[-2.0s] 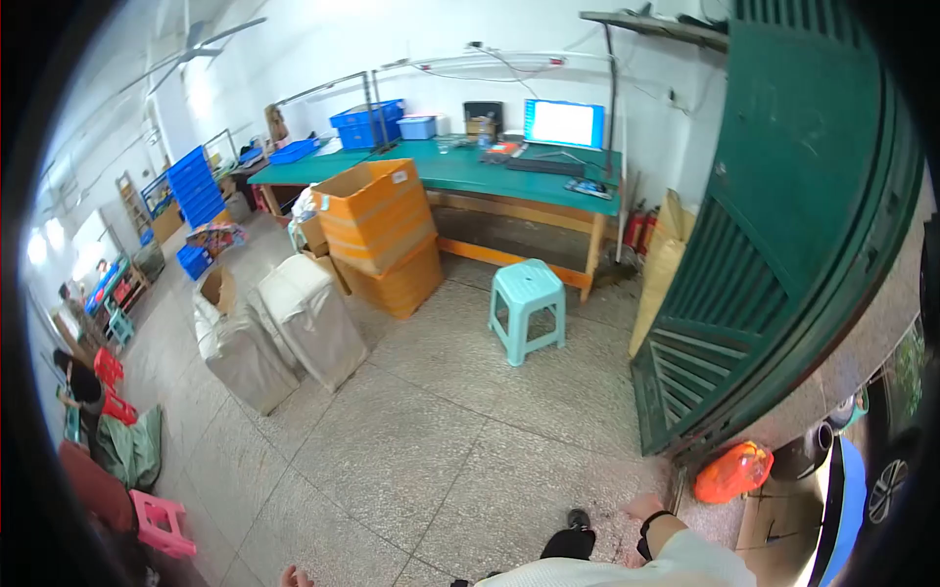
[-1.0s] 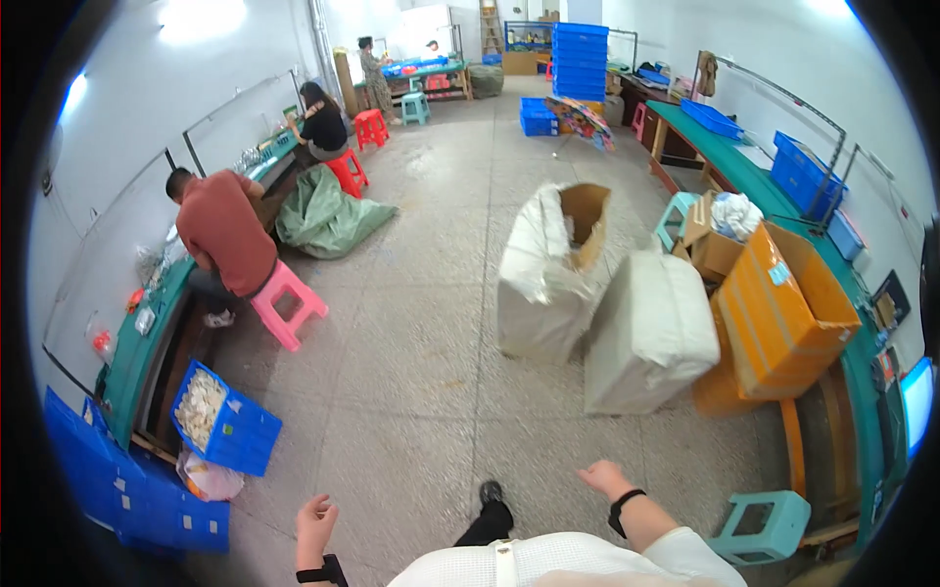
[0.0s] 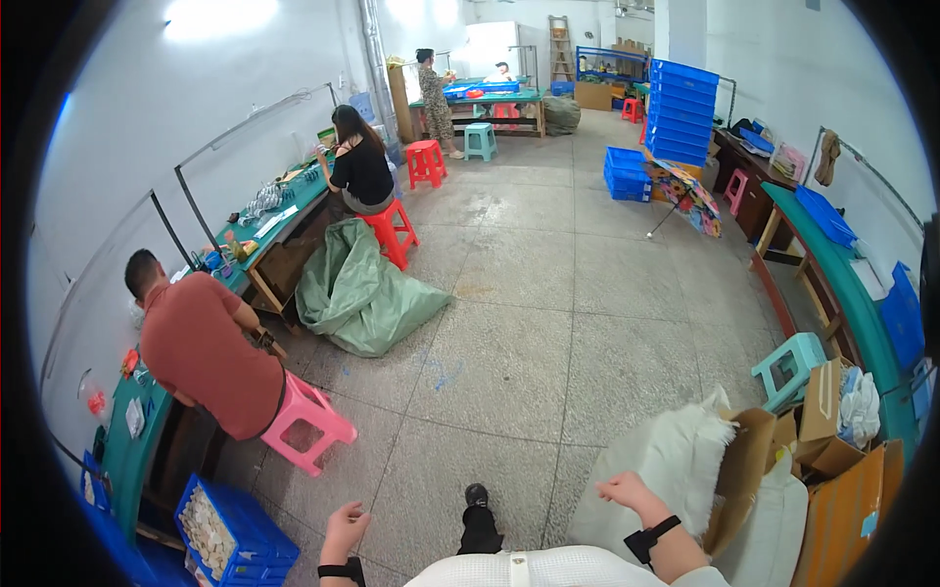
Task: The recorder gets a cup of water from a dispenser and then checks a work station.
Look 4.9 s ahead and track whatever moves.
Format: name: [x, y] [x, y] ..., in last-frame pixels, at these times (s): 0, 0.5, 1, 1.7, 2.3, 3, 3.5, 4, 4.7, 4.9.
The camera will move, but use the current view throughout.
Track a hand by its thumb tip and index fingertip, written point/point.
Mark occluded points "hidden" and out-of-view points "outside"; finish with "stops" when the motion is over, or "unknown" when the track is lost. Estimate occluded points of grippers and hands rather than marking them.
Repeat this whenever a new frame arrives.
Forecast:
left hand: [369, 516]/[359, 503] [423, 315]/[419, 309] [438, 247]/[434, 246] [459, 166]/[456, 167] [436, 151]/[432, 154] [432, 129]/[429, 131] [417, 131]/[413, 134] [417, 123]/[413, 126] [427, 121]/[422, 124] [428, 123]/[424, 126]
right hand: [598, 490]/[602, 495] [608, 433]/[612, 434] [605, 283]/[606, 286] [570, 231]/[573, 235] [513, 147]/[513, 150] [518, 147]/[520, 147] [472, 120]/[472, 122] [480, 120]/[481, 121] [461, 117]/[462, 120] [459, 118]/[460, 120]

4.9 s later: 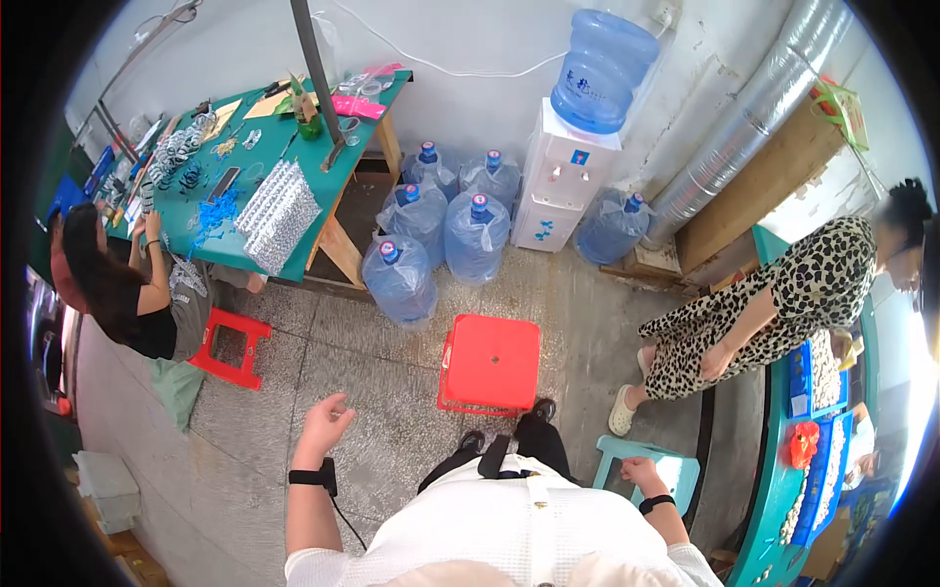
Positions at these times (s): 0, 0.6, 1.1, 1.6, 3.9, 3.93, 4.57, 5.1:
clear plastic cup: hidden [379, 81] [379, 81] [379, 81] [371, 65] [372, 65] [401, 71] [450, 93]
clear plastic cup: hidden hidden hidden hidden [371, 90] [371, 89] [403, 86] [389, 69]
left hand: [352, 415]/[344, 396] [383, 396]/[371, 380] [551, 314]/[537, 298] [477, 236]/[461, 229] [386, 124]/[376, 119] [385, 122]/[373, 116] [411, 113]/[400, 95] [399, 95]/[378, 82]
right hand: [624, 465]/[622, 464] [604, 357]/[603, 356] [627, 254]/[623, 255] [611, 203]/[608, 204] [387, 98]/[390, 100] [389, 97]/[392, 98] [426, 100]/[427, 100] [473, 118]/[471, 121]

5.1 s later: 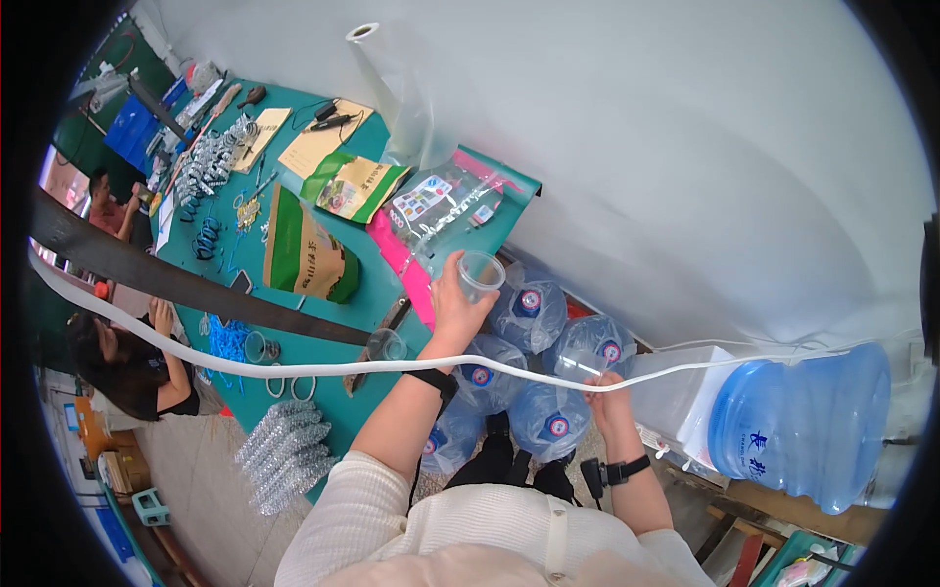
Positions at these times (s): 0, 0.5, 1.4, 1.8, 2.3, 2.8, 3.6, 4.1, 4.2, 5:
clear plastic cup: [579, 368] [619, 431] [611, 445] [616, 443] [673, 490] [666, 505] [669, 467] stops
clear plastic cup: [479, 274] [456, 251] [437, 261] [445, 263] [445, 263] [445, 263] hidden hidden hidden hidden
left hand: [495, 297]/[461, 254] [472, 261]/[439, 237] [464, 272]/[410, 263] [478, 314]/[450, 297] [600, 483]/[622, 440] [629, 499]/[630, 470] [658, 466]/[655, 447] [663, 456]/[659, 438] [662, 456]/[658, 437] [668, 455]/[660, 448]
right hand: [600, 374]/[597, 374] [639, 444]/[637, 444] [640, 441]/[638, 441] [627, 438]/[623, 438] [631, 462]/[629, 462] [681, 489]/[676, 494] [683, 464]/[678, 467] stops

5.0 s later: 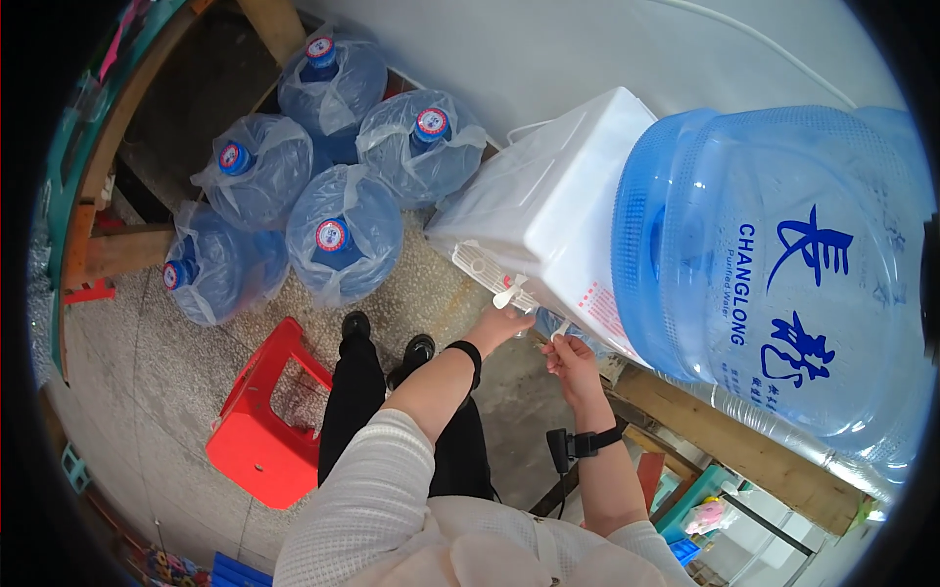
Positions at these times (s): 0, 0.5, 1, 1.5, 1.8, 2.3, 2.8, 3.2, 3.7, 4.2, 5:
clear plastic cup: [523, 314] [524, 303] [521, 303] [521, 304] [522, 304] [522, 304] [525, 303] [524, 302] [525, 302] [500, 287] [498, 276]
left hand: [532, 317]/[519, 304] [525, 322]/[518, 295] [520, 319]/[513, 290] [521, 317]/[513, 292] [521, 316]/[515, 291] [521, 316]/[515, 291] [519, 315]/[513, 290] [519, 313]/[515, 291] [522, 315]/[517, 290] [492, 304]/[490, 273] [494, 291]/[488, 261]
right hand: [557, 339]/[552, 342] [551, 339]/[548, 340] [553, 337]/[548, 342] [552, 337]/[548, 344] [552, 338]/[547, 342] [552, 337]/[547, 341] [552, 338]/[548, 343] [553, 337]/[549, 343] [561, 339]/[553, 345] [510, 304]/[497, 311] [509, 310]/[504, 316]

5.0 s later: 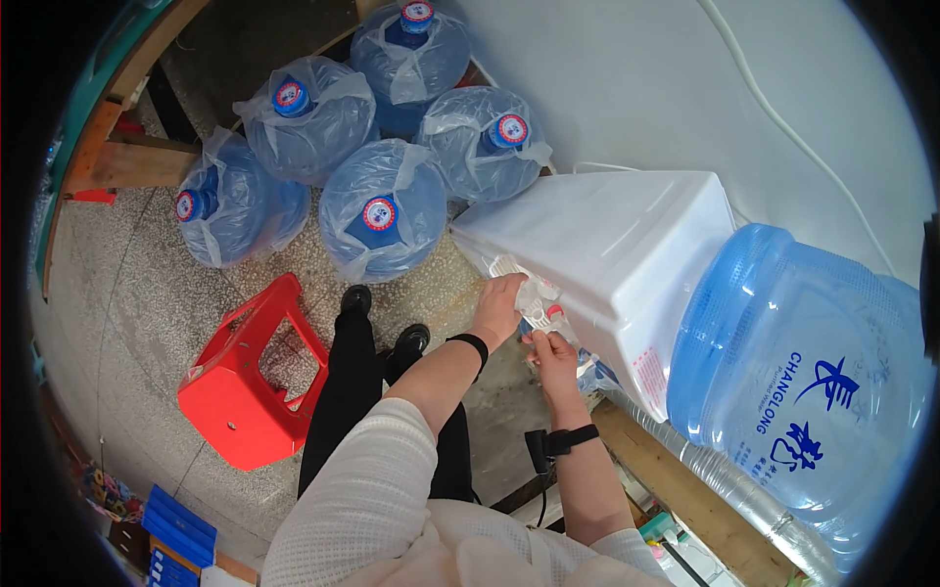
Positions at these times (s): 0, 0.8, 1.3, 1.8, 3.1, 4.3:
clear plastic cup: [529, 296] [529, 295] [530, 295] [533, 297] [583, 492] hidden
left hand: [521, 309]/[524, 279] [516, 307]/[525, 279] [522, 306]/[527, 277] [522, 307]/[527, 280] [558, 513]/[605, 462] unknown
right hand: [537, 334]/[528, 338] [537, 334]/[528, 340] [538, 336]/[530, 342] [549, 342]/[535, 344] [541, 485]/[536, 480] [448, 549]/[446, 540]

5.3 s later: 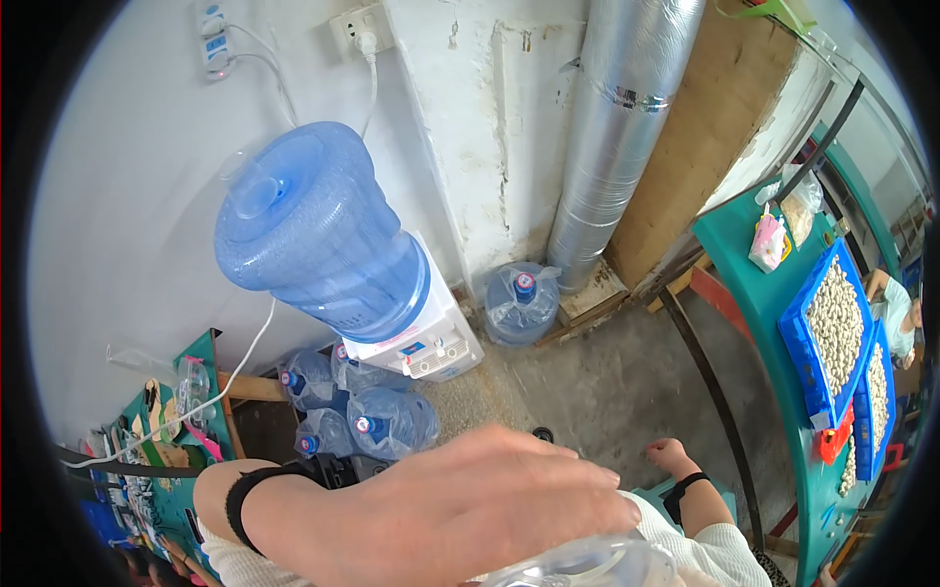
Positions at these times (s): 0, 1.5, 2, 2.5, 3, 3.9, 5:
clear plastic cup: [580, 562] [656, 545] [688, 540] [719, 547] [749, 580] hidden [496, 370]
left hand: outside/[627, 517] [657, 577]/[727, 546] [686, 577]/[764, 558] [721, 569]/[800, 565] unknown

